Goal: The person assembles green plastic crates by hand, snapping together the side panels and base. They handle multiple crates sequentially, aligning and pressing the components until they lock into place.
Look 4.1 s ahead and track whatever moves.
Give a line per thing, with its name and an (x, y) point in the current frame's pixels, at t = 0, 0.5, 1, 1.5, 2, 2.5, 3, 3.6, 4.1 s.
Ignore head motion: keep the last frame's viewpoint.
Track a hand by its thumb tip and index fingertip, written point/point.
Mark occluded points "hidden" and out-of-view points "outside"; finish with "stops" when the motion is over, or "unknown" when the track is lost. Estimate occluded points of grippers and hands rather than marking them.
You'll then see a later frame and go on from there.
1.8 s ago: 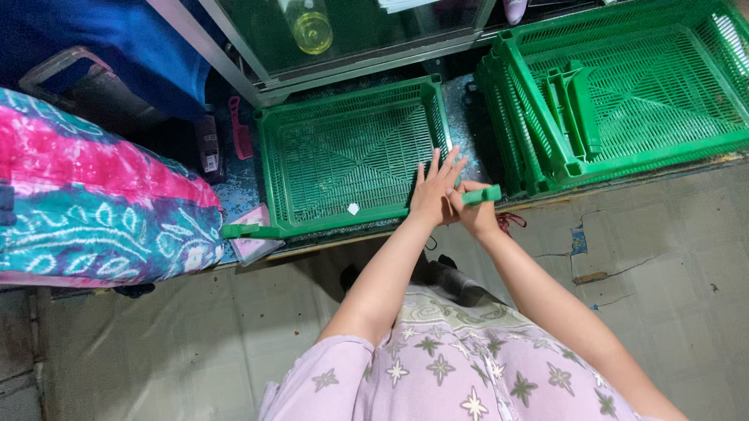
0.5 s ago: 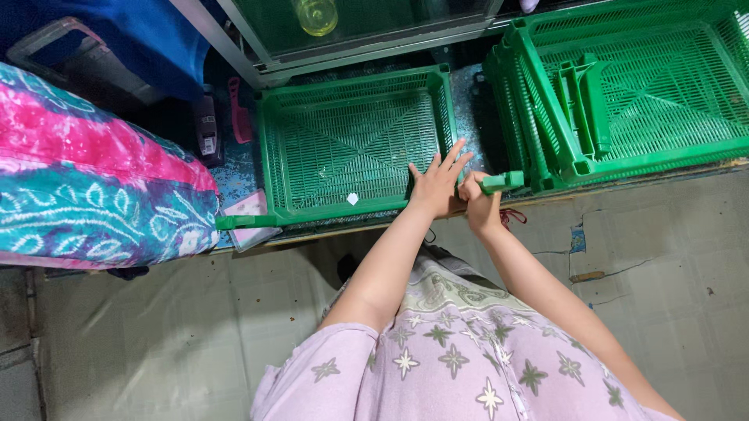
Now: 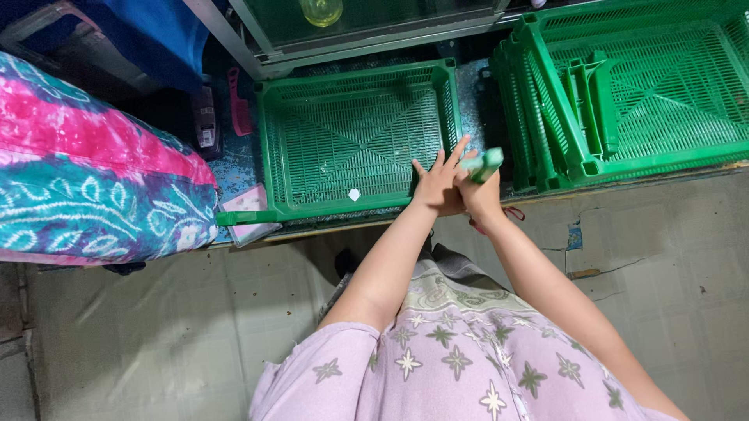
green plastic mesh tray: (357, 140) (355, 142) (356, 144) (362, 141) (377, 136) (395, 136) (399, 141) (385, 151) (365, 153)
green plastic corner post: (480, 171) (558, 126) (592, 87) (590, 116) stops
green plastic corner post: (247, 218) (247, 218) (247, 218) (247, 218) (247, 218) (247, 218) (247, 218) (247, 218) (274, 226)
left hand: (471, 202)/(475, 155) (470, 204)/(473, 149) (474, 212)/(475, 144) (462, 205)/(456, 170) (459, 197)/(473, 169) (480, 192)/(499, 169) (452, 206)/(458, 177) (339, 249)/(329, 244) (326, 235)/(293, 194)
right hand: (461, 176)/(459, 174) (510, 142)/(515, 155) (567, 146)/(587, 112) (594, 140)/(604, 102) (592, 151)/(601, 130) (578, 168)/(583, 149) (513, 170)/(508, 153) (383, 197)/(370, 178) (314, 233)/(306, 203)

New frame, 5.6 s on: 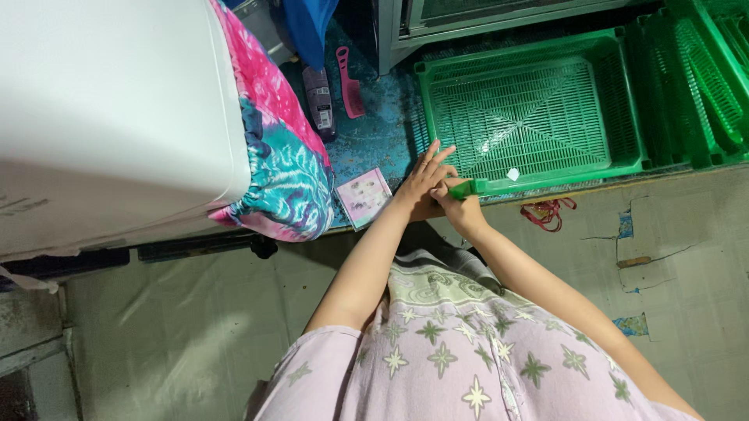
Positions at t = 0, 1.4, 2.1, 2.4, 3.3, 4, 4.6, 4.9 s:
green plastic corner post: (461, 191) (467, 195) (471, 199) (477, 190) (462, 195) (462, 192) (461, 201) (458, 200)
left hand: (449, 182)/(454, 163) (447, 197)/(461, 169) (457, 201)/(467, 187) (457, 199)/(468, 185) (441, 208)/(438, 156) (476, 196)/(470, 191) (467, 191)/(456, 198) (462, 190)/(457, 193)
right hand: (432, 191)/(442, 200) (441, 194)/(447, 206) (440, 200)/(449, 206) (446, 192)/(452, 204) (459, 209)/(450, 159) (437, 200)/(421, 159) (435, 189)/(424, 163) (430, 189)/(420, 164)

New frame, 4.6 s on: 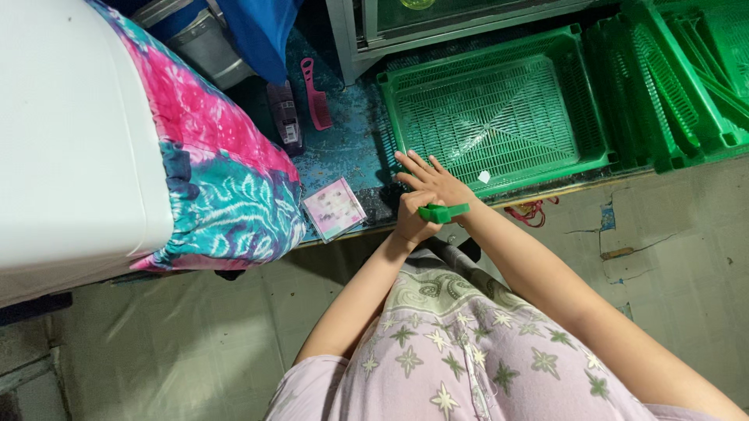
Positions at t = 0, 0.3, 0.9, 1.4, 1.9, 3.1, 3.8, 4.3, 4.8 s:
green plastic corner post: (437, 214) (434, 213) (436, 217) (420, 208) (415, 158) (520, 153) outside outside outside
left hand: (442, 203)/(432, 211) (438, 202)/(433, 205) (442, 209)/(429, 211) (434, 206)/(435, 201) (436, 182)/(426, 179) (512, 155)/(501, 164) (608, 120)/(605, 115) (599, 121)/(591, 107) (725, 171)/(731, 100)
right hand: (412, 201)/(399, 175) (407, 202)/(395, 176) (409, 199)/(396, 177) (412, 213)/(396, 181) (415, 222)/(397, 174) (531, 208)/(528, 191) outside (746, 100)/outside (671, 105)/(610, 101)

